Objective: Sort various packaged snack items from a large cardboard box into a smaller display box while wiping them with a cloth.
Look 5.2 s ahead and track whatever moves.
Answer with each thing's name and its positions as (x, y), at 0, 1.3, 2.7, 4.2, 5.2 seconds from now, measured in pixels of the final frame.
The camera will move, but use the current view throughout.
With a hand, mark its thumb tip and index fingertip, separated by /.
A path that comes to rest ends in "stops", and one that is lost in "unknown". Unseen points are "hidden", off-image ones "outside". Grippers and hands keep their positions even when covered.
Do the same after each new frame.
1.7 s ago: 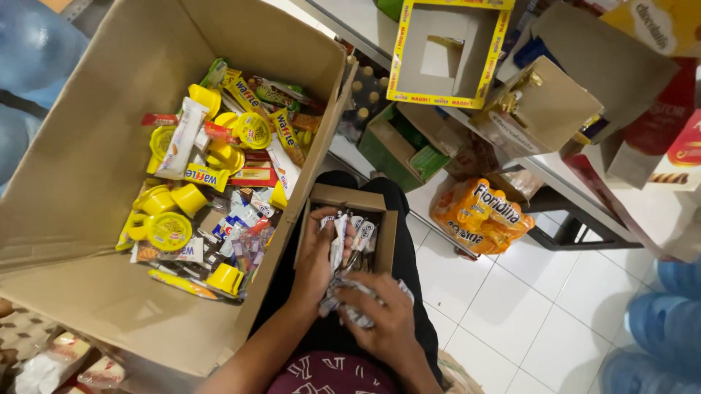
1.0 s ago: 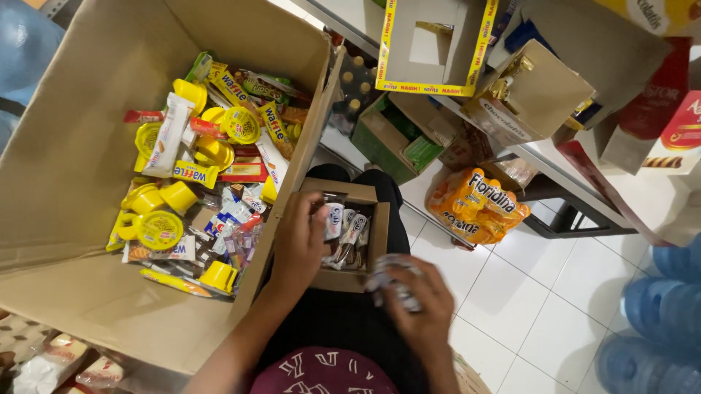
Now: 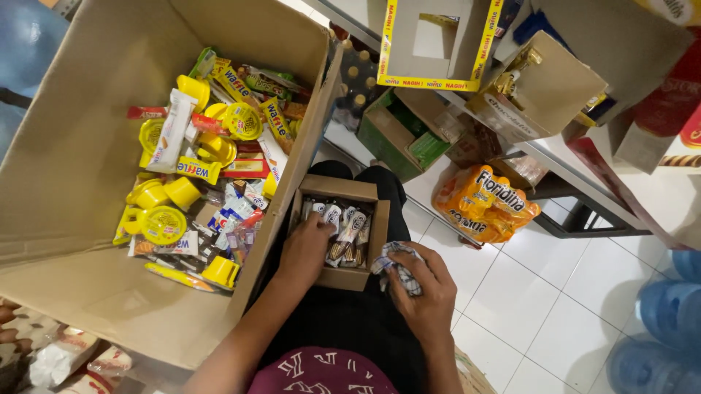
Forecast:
checkered cloth: (399, 267) (402, 306) (319, 275) (297, 265) (309, 296)
small brown display box: (340, 232) (331, 226) (298, 234) (334, 241) (334, 241)
white and brown wafer bar: hidden hidden hidden (271, 284) (267, 267)
left hand: (327, 235)/(330, 229) (350, 241)/(346, 219) (220, 245)/(221, 241) (259, 204)/(318, 191) (252, 206)/(297, 176)
right hand: (392, 267)/(395, 253) (352, 304)/(349, 286) (312, 274)/(309, 260) (287, 274)/(287, 260) (296, 302)/(285, 291)

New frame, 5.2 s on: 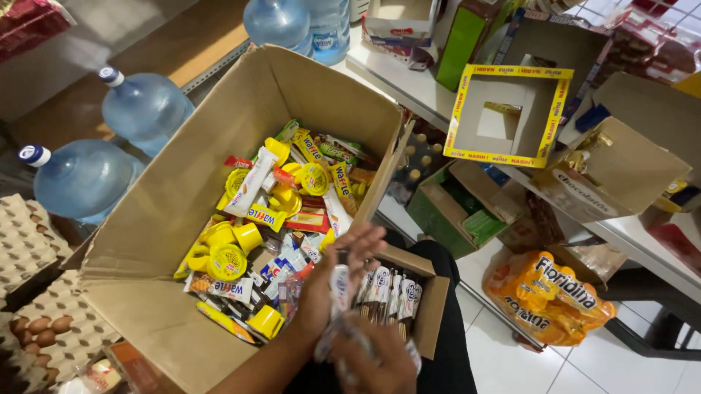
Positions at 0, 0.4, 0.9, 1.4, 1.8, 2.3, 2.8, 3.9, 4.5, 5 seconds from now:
checkered cloth: (367, 345) (368, 343) (367, 354) (379, 313) (360, 359) (364, 367) (369, 361) (462, 345) (464, 354) (419, 352)
white and brown wafer bar: (335, 306) (329, 310) (344, 309) (351, 332) (352, 295) (350, 292) (358, 303) (379, 280) (388, 289) hidden
left hand: (334, 248)/(370, 229) (293, 261)/(329, 243) (324, 275)/(353, 239) (365, 280)/(394, 257) (326, 263)/(362, 234) (343, 269)/(354, 231) (365, 279)/(371, 262) (378, 276)/(372, 251) (388, 320)/(391, 286) (299, 222)/(306, 213)
right hand: (352, 350)/(346, 335) (338, 350)/(355, 321) (336, 358)/(363, 319) (364, 323)/(369, 309) (310, 387)/(332, 361) (331, 364)/(343, 352) (352, 360)/(364, 346) (460, 330)/(472, 320) (462, 338)/(475, 329) (409, 337)/(421, 324)

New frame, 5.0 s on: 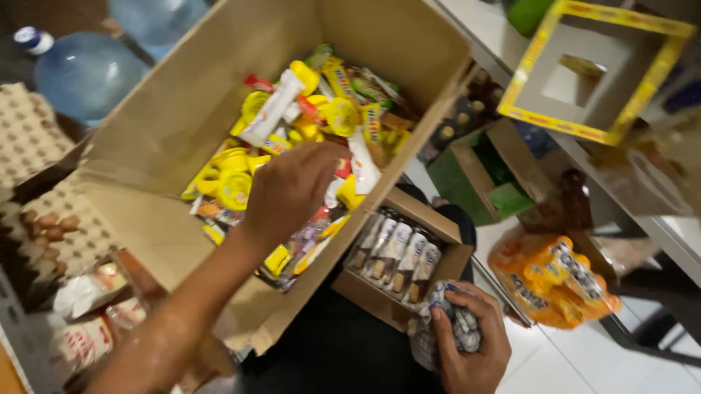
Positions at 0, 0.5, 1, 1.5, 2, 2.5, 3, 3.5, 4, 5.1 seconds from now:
checkered cloth: (445, 324) (436, 314) (433, 305) (364, 325) (375, 341) (378, 353) (378, 357) (388, 343) (384, 347) (462, 339)
white and brown wafer bar: hidden hidden hidden (366, 272) (370, 282) (368, 280) (369, 278) (379, 297) (368, 281) (421, 261)
left hand: (334, 166)/(344, 156) (286, 213)/(287, 212) (292, 210)/(291, 201) (360, 244)/(377, 228) (359, 260)/(376, 248) (360, 259)/(375, 253) (358, 251)/(369, 246) (376, 271)/(383, 263) (353, 254)/(367, 249) (427, 249)/(428, 223)
right hand: (435, 307)/(452, 297) (430, 299)/(446, 290) (422, 294)/(439, 282) (340, 327)/(350, 317) (351, 340)/(362, 328) (347, 354)/(353, 345) (351, 364)/(356, 351) (373, 342)/(385, 331) (364, 349)/(370, 336) (456, 323)/(473, 314)

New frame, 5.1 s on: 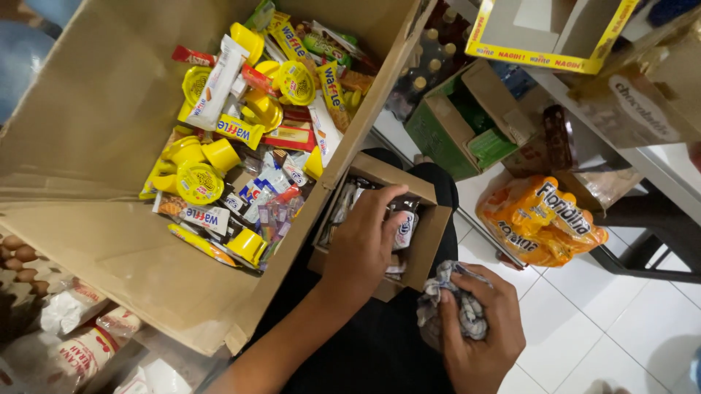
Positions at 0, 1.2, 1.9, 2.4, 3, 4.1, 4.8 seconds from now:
checkered cloth: (452, 304) (414, 280) (408, 281) (352, 294) (351, 317) (376, 323) (369, 306)
white and brown wafer bar: hidden hidden hidden (307, 272) (327, 247) (349, 244) (353, 266)
left hand: (405, 216)/(403, 188) (226, 196)/(237, 191) (253, 202)/(254, 199) (298, 229)/(320, 212) (308, 227)/(334, 209) (327, 220)/(344, 203) (345, 242)/(355, 236)
right hand: (445, 289)/(462, 277) (412, 269)/(405, 259) (391, 280)/(397, 266) (330, 299)/(355, 274) (331, 319)/(325, 306) (355, 340)/(352, 324) (366, 300)/(372, 293)

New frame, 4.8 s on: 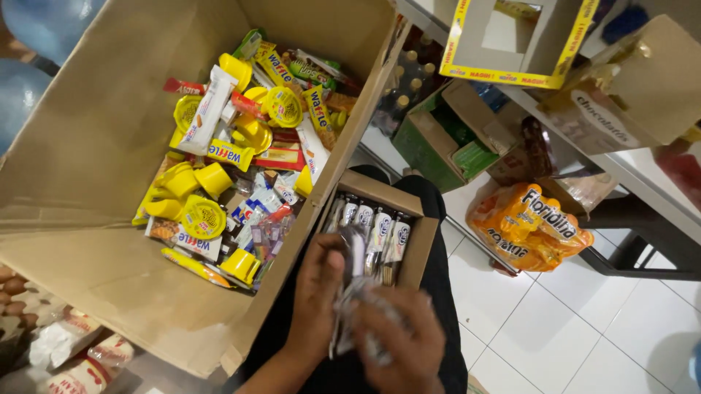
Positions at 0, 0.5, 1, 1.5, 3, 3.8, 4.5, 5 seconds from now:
checkered cloth: (368, 317) (403, 311) (414, 280) (413, 332) (357, 309) (430, 264) (459, 233) (434, 198)
large cardboard box of snacks: (217, 162) (217, 162) (217, 162) (217, 162) (217, 162) (228, 163) (225, 113) (208, 97)
small brown display box: (377, 232) (377, 232) (377, 232) (377, 232) (377, 232) (372, 240) (384, 249) (351, 255)
white and brown wafer bar: (350, 279) (370, 294) (372, 313) (369, 248) hidden hidden hidden hidden
white and brown wafer bar: hidden hidden hidden hidden hidden (110, 285) (77, 202) (78, 189)
left hand: (342, 256)/(352, 250) (361, 264)/(369, 254) (366, 267)/(388, 252) (365, 233)/(361, 216) (283, 179)/(285, 176) (165, 280)/(107, 297) (113, 213)/(63, 213) (116, 199)/(63, 206)
right hand: (365, 311)/(371, 304) (391, 301)/(400, 288) (399, 275)/(415, 260) (391, 330)/(403, 314) (347, 308)/(351, 290) (420, 266)/(412, 224) (440, 225)/(422, 209) (420, 200)/(397, 193)

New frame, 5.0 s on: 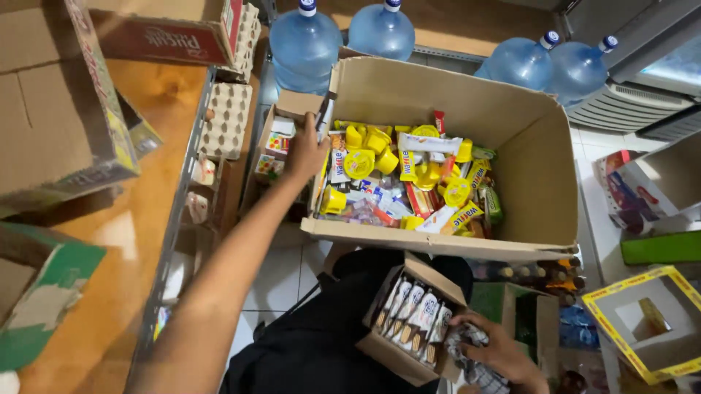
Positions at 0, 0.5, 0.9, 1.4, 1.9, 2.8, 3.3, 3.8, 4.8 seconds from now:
checkered cloth: (473, 356) (444, 352) (436, 354) (472, 356) (469, 358) (383, 314) (377, 329) (383, 338) (414, 310)
small brown display box: (414, 320) (380, 317) (390, 312) (399, 298) stops
white and brown wafer bar: (324, 116) (329, 122) (310, 105) (370, 262) (367, 267) (382, 272) (391, 278) (385, 278) (400, 292)
left hand: (327, 138)/(309, 113) (335, 137)/(320, 120) (318, 120)/(298, 105) (363, 264)/(382, 264) (358, 260)/(377, 255) (367, 277)/(385, 276) (374, 277)/(393, 257) (370, 269)/(382, 246) (387, 285)/(403, 278)
right hand: (463, 346)/(453, 323) (429, 343)/(423, 316) (421, 343)/(421, 317) (394, 353)/(376, 316) (397, 358)/(373, 321) (373, 309)/(383, 293) (378, 323)/(384, 310) (378, 331)/(381, 314) (412, 305)/(421, 289)

